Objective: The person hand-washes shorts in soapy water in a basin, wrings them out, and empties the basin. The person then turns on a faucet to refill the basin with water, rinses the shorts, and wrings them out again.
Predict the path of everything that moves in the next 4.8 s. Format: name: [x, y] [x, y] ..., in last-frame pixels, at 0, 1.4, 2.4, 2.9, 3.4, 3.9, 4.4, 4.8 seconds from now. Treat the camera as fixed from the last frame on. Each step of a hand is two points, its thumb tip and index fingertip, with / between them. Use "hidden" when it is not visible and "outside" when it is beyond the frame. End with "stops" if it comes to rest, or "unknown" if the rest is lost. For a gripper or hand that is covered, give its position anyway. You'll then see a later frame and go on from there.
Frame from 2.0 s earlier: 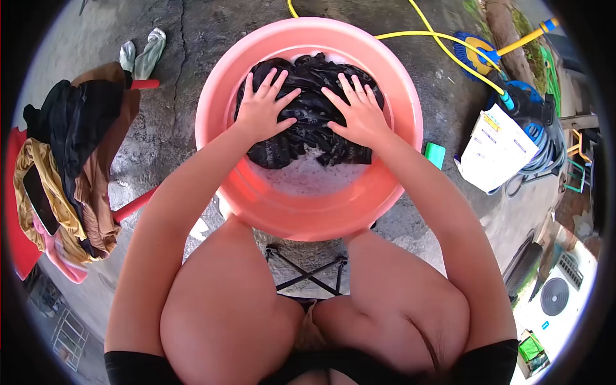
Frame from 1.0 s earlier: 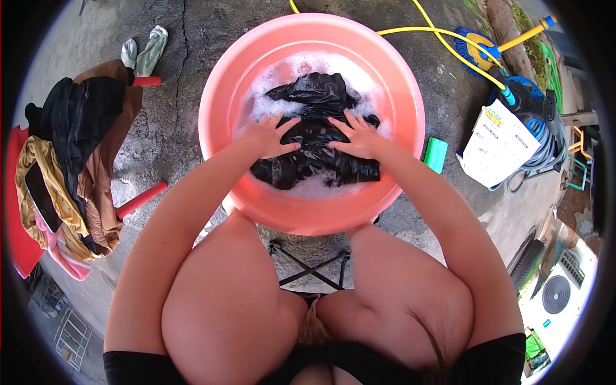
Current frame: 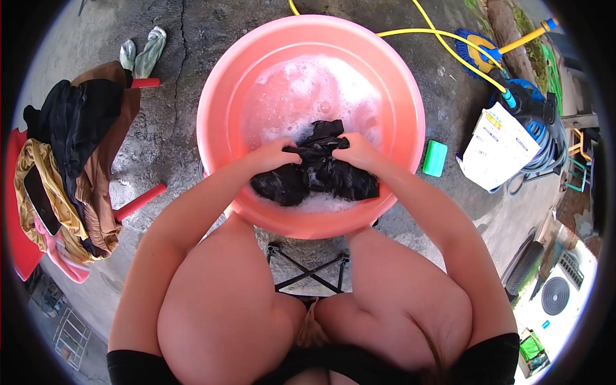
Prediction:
black shorts: [316, 168] [310, 98] [342, 178] [314, 139] [322, 126] [321, 118] [320, 112] [322, 113]
left hand: [298, 161]/[297, 151] [269, 81]/[289, 75] [343, 174]/[362, 166] [274, 115]/[283, 108] [266, 104]/[246, 103] [286, 164]/[301, 114] [270, 149]/[294, 119] [270, 161]/[293, 119]
right hand: [334, 154]/[333, 148] [346, 112]/[349, 86] [316, 127]/[297, 130] [348, 136]/[339, 124] [377, 100]/[375, 92] [342, 183]/[334, 141] [354, 162]/[341, 138] [335, 192]/[334, 161]

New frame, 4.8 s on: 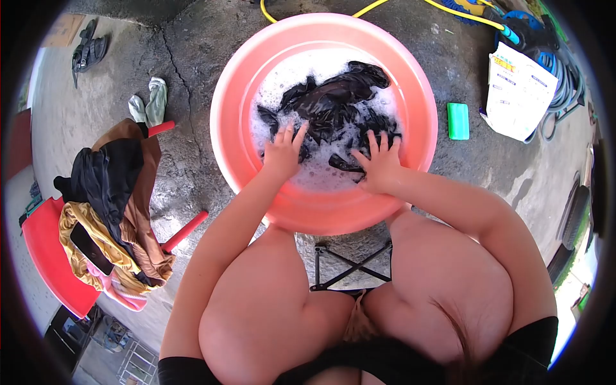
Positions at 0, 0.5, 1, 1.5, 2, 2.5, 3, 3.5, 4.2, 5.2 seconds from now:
black shorts: [329, 108] [322, 107] [301, 137] [290, 122] [290, 115] [298, 127] [291, 122] [305, 116] [309, 106] [330, 128]
left hand: [294, 167]/[304, 122] [312, 127]/[319, 149] [302, 117]/[333, 117] [306, 126]/[312, 108] [310, 113]/[319, 109] [295, 112]/[306, 118] [269, 124]/[279, 137] [240, 120]/[259, 128] [244, 111]/[246, 117] [297, 123]/[298, 131]
right hand: [363, 182]/[356, 151] [370, 122]/[360, 112] [344, 149]/[305, 139] [306, 170]/[314, 107] [313, 156]/[306, 148] [306, 164]/[307, 163] [345, 110]/[349, 102] [393, 72]/[379, 62] [411, 73]/[399, 51] [364, 171]/[348, 154]

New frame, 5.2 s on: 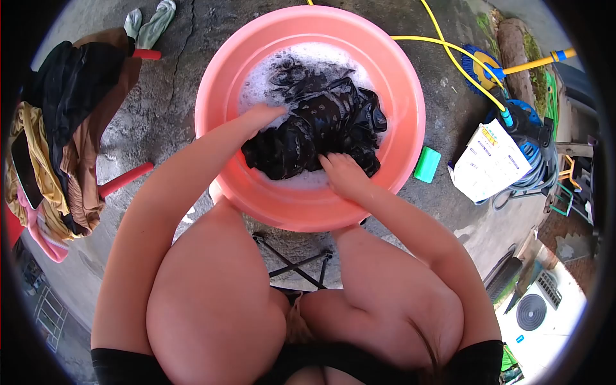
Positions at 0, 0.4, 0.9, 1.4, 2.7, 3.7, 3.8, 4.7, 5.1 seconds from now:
black shorts: [316, 125] [311, 126] [305, 119] [305, 126] [310, 129] [313, 131] [314, 138] [304, 140] [306, 137]
left hand: [287, 107]/[282, 115] [294, 88]/[294, 96] [282, 69]/[286, 78] [294, 113]/[289, 112] [286, 148]/[301, 105] [278, 98]/[278, 89] [275, 118]/[280, 111] [259, 106]/[257, 93] [245, 113]/[255, 99]
right hand: [332, 177]/[323, 155] [333, 177]/[326, 172] [325, 185]/[316, 178] [351, 135]/[335, 109] [332, 145]/[334, 118] [347, 105]/[351, 81] [352, 132]/[347, 108] [338, 148]/[343, 128] [363, 152]/[373, 141]

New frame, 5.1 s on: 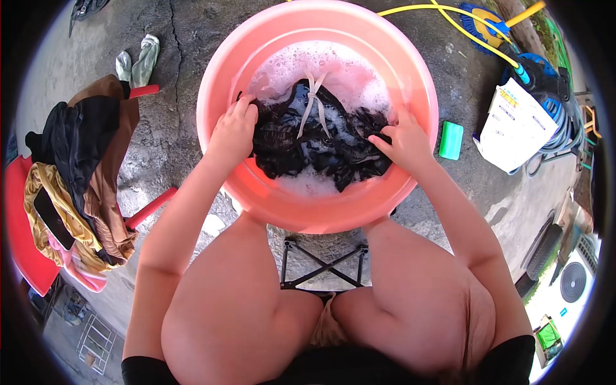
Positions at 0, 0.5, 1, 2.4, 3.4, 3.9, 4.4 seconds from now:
black shorts: [313, 137] [312, 138] [311, 144] outside outside outside hidden
left hand: [247, 126]/[254, 110] [244, 118]/[245, 110] [231, 166]/[235, 144] unknown
right hand: [376, 141]/[385, 127] [368, 157]/[359, 135] [388, 167]/[380, 150] unknown

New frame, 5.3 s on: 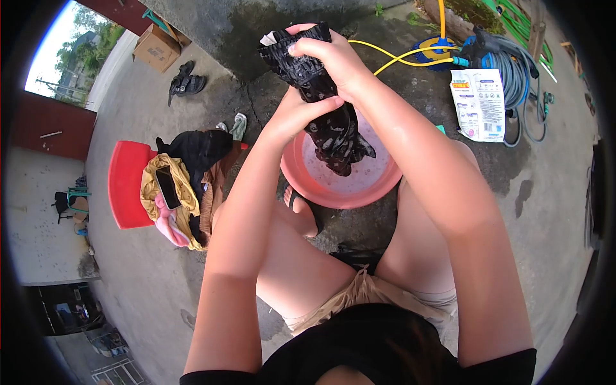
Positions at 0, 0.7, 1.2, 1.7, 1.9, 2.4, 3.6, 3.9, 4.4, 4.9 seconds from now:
black shorts: [322, 101] [323, 108] [292, 99] [299, 97] [309, 97] [318, 105] [309, 112] [307, 115] [311, 110] [324, 99]
left hand: [337, 101]/[330, 76] [324, 85]/[324, 88] [288, 76]/[294, 73] [295, 87]/[293, 75] [329, 104]/[317, 76] [329, 93]/[323, 75] [311, 69]/[318, 76] [306, 73]/[317, 80] [312, 97]/[310, 89] [339, 99]/[337, 92]
right hand: [293, 49]/[286, 34] [299, 38]/[294, 42] [287, 135]/[286, 119] [285, 61]/[281, 64] [287, 58]/[282, 65] [280, 48]/[279, 62] [299, 120]/[298, 106] [297, 96]/[293, 92] [296, 61]/[290, 68] [295, 47]/[294, 53]

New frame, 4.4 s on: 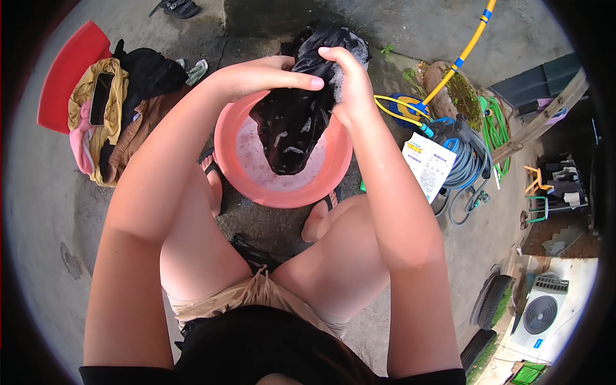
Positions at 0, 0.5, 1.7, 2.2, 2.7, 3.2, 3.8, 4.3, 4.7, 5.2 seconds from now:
black shorts: [303, 99] [316, 96] [299, 92] [306, 86] [304, 78] [321, 82] [325, 82] [318, 94] [325, 95] [324, 89]
left hand: [318, 90]/[309, 79] [327, 104]/[327, 96] [320, 66]/[311, 74] [340, 74]/[338, 67] [324, 86]/[314, 78] [338, 99]/[341, 95] [334, 114]/[339, 104] [337, 113]/[330, 96] [338, 120]/[332, 105] [294, 18]/[331, 77]
right hand: [328, 50]/[314, 51] [333, 37]/[323, 40] [278, 100]/[290, 79] [288, 66]/[293, 55] [317, 66]/[315, 51] [338, 39]/[313, 39] [331, 35]/[320, 50] [320, 38]/[323, 64] [315, 44]/[319, 68] [292, 70]/[306, 87]

